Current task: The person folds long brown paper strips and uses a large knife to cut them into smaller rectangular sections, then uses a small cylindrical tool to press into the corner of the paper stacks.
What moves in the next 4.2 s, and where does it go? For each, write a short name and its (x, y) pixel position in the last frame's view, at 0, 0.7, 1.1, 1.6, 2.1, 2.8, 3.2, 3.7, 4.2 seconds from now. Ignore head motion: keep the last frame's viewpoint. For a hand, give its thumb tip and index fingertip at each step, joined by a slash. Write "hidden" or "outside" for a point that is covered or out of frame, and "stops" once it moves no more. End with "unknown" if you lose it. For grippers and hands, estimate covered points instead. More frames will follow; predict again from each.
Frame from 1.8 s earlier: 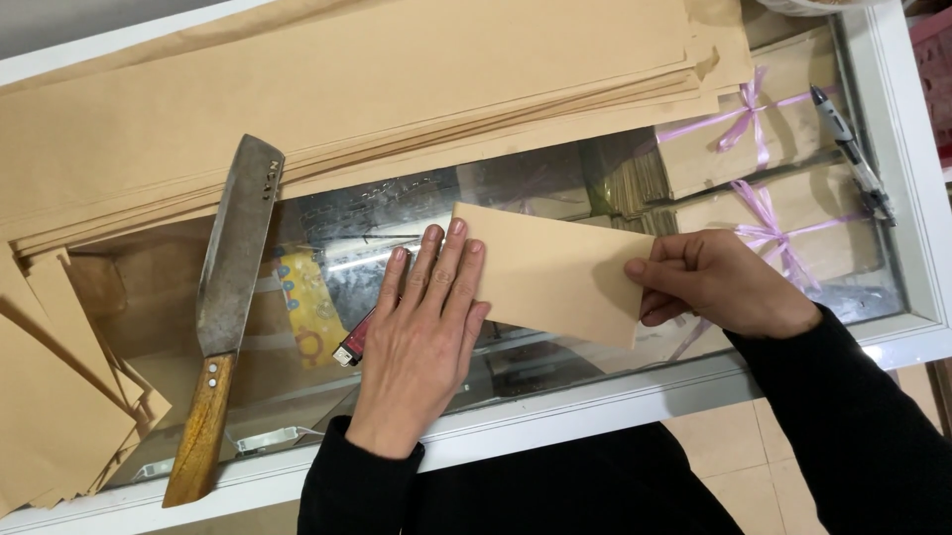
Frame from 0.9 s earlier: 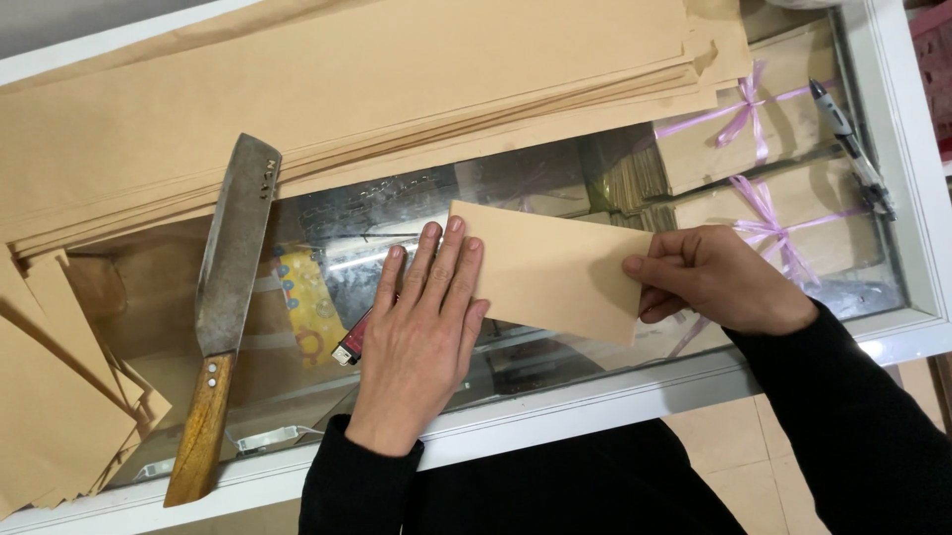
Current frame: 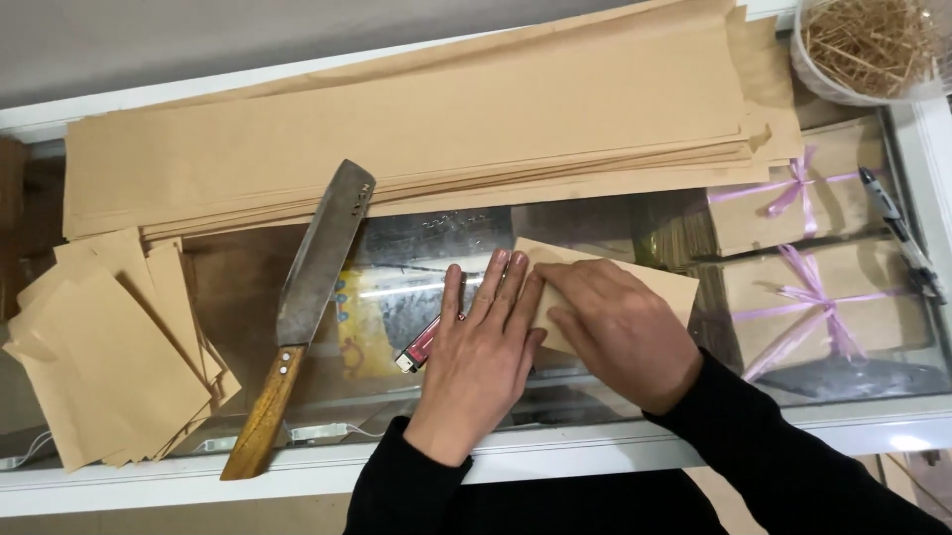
red lighter: (424, 343) (435, 343) (476, 283) hidden hidden hidden hidden hidden hidden
left hand: (546, 332)/(537, 270) (436, 361)/(419, 332) (473, 296)/(468, 280) (500, 256)/(503, 261) (495, 259)/(504, 258) (507, 257)/(499, 270) (486, 300)/(487, 297) (457, 333)/(478, 331) (460, 335)/(476, 342)
right hand: (552, 306)/(538, 268) (516, 338)/(516, 283) (510, 344)/(514, 281) (505, 343)/(514, 277) (504, 344)/(511, 278) (507, 339)/(517, 271) (505, 339)/(519, 278) stops

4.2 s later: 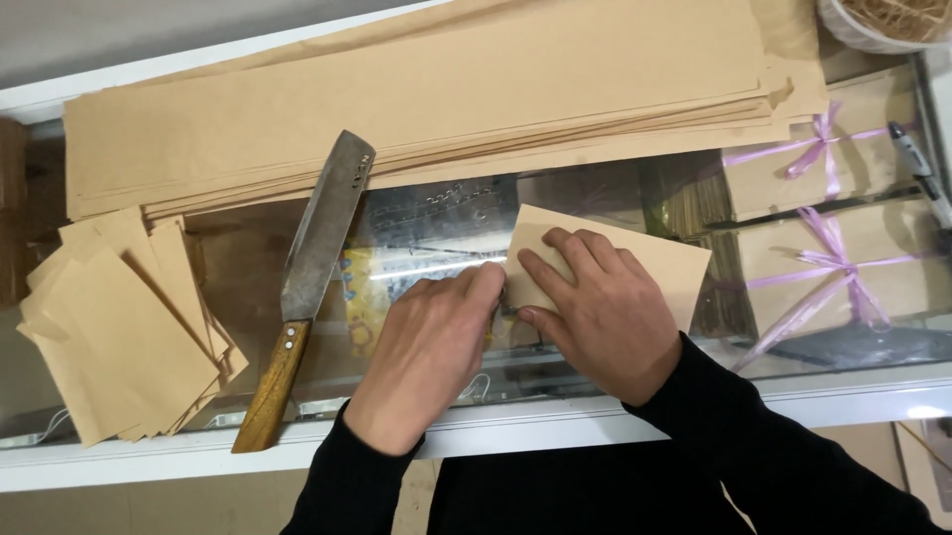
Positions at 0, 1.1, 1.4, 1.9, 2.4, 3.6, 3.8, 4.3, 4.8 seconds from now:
small folded brown paper sheets: (604, 272) (596, 277) (570, 319) (630, 270) (667, 261) (705, 263) stops
large knife with wooden handle: (303, 291) (303, 291) (303, 291) (303, 291) (292, 287) (427, 309) stops
left hand: (467, 309)/(483, 316) (494, 315)/(453, 249) (487, 307)/(493, 317) (354, 310)/(316, 282) (302, 340)/(253, 317) (416, 354)/(383, 320) stops
right hand: (516, 313)/(526, 253) (631, 287)/(642, 285) (615, 344)/(588, 325) (644, 280)/(631, 297) (677, 253)/(663, 281) (721, 256)/(702, 275) stops

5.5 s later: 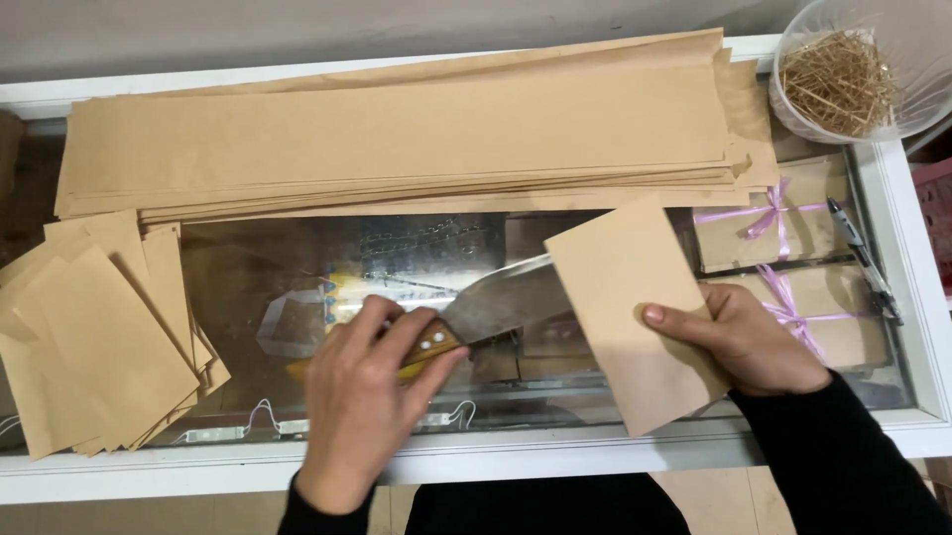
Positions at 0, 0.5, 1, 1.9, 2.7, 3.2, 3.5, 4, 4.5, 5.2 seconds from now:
small folded brown paper sheets: (637, 314) (645, 325) (626, 336) (647, 331) (623, 340) (618, 344) (655, 339) (641, 346) (617, 354) (631, 354)
large knife with wooden handle: (479, 314) (483, 308) (502, 314) (476, 322) (495, 313) (509, 317) (456, 325) (476, 321) (506, 317) (477, 319)
left hand: (463, 353)/(434, 320) (466, 346)/(438, 306) (478, 352)/(450, 309) (455, 360)/(427, 320) (469, 349)/(444, 312) (486, 354)/(457, 311) (431, 367)/(402, 320) (453, 363)/(426, 319) (478, 358)/(453, 313) (456, 359)/(427, 316)
right hand: (647, 316)/(636, 327) (650, 324)/(643, 343) (628, 335)/(701, 350) (649, 332)/(650, 355) (622, 338)/(694, 353) (616, 340)/(695, 351) (655, 338)/(733, 351) (640, 345)/(716, 355) (626, 352)/(641, 381) (635, 352)/(703, 363)

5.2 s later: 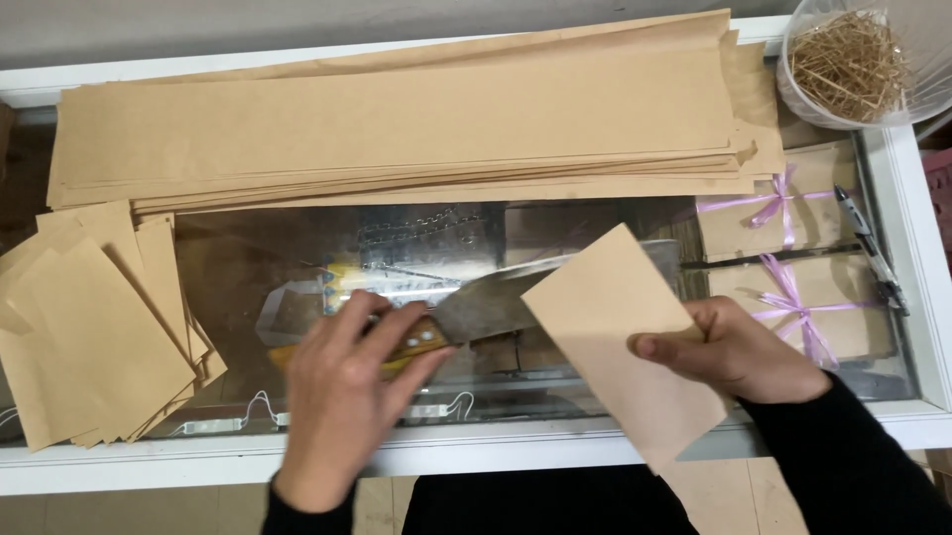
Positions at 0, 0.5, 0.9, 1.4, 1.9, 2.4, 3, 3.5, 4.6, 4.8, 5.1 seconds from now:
small folded brown paper sheets: (629, 346) (613, 357) (622, 353) (633, 353) (634, 357) (629, 361) (638, 324) (603, 300) (49, 337) (72, 348) (68, 335)
large knife with wooden handle: (472, 312) (502, 310) (480, 315) (458, 316) (448, 311) (446, 302) (340, 324) (326, 339) stops
left hand: (451, 353)/(421, 309) (476, 350)/(451, 303) (459, 357)/(429, 309) (434, 361)/(407, 312) (424, 352)/(398, 310) (431, 346)/(400, 299) (339, 370)/(300, 346) (320, 391)/(288, 361) (26, 410)/outside (41, 399)/outside (178, 357)/(136, 326)
right hand: (633, 344)/(703, 356) (620, 357)/(643, 377) (629, 351)/(644, 372) (639, 353)/(672, 375) (641, 356)/(661, 380) (637, 362)/(665, 384) (633, 328)/(709, 351) (619, 294)/(592, 295) (530, 299)/(489, 308) (539, 298)/(499, 301) (561, 295)/(518, 283)

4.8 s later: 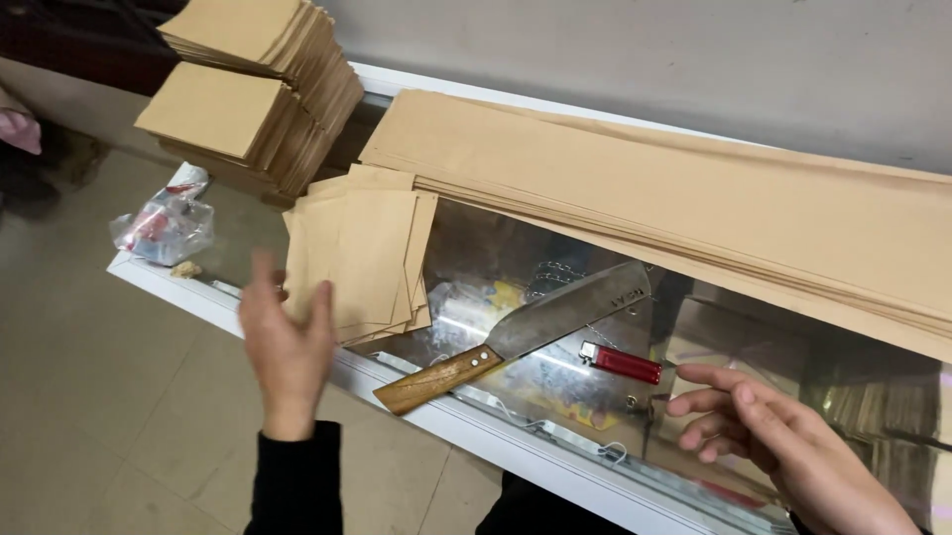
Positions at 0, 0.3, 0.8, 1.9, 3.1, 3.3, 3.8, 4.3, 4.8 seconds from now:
small folded brown paper sheets: (354, 262) (351, 253) (325, 261) stops
long brown paper strip: (684, 202) (684, 202) (684, 202) (733, 171) (719, 179) (724, 178) (702, 175) (761, 226) (737, 300)
left hand: (324, 287)/(266, 252) (404, 300)/(386, 265) (589, 340)/(586, 289) (636, 385)/(637, 322) (658, 404)/(662, 349) (661, 408)/(663, 356) (707, 428)/(720, 378) (840, 405)/(824, 376) (761, 329)/(769, 323)
right hand: (737, 385)/(682, 373) (767, 392)/(711, 364) outside outside outside outside outside outside outside

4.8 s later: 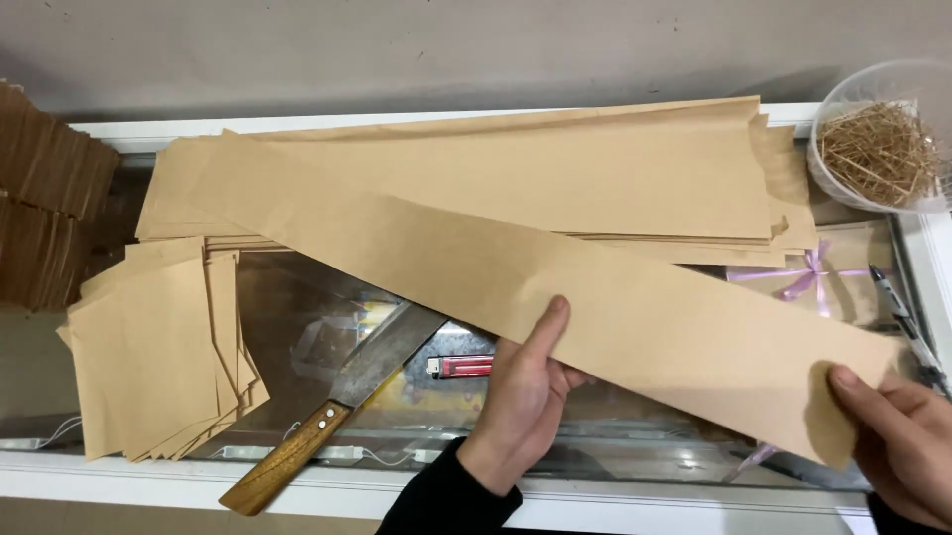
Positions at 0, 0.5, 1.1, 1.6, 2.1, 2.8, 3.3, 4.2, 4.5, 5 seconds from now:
long brown paper strip: (528, 285) (558, 309) (540, 330) (558, 345) (561, 346) (560, 345) (560, 346) (736, 384) (731, 388) (728, 387)
left hand: (563, 301)/(576, 286) (243, 253)/(273, 217) (530, 369)/(551, 319) (600, 420)/(602, 350) (607, 406)/(611, 349) (607, 405)/(612, 348) (608, 405)/(613, 349) (632, 436)/(638, 363) (623, 435)/(628, 365) (564, 402)/(565, 341)
right hand: (840, 374)/(807, 381) (852, 354)/(814, 366) (720, 372)/(747, 410) (729, 363)/(724, 408) (715, 375)/(718, 405) (717, 374)/(718, 407) (718, 375)/(721, 409) (917, 411)/(920, 434) (906, 413)/(889, 408) (906, 411)/(917, 435)

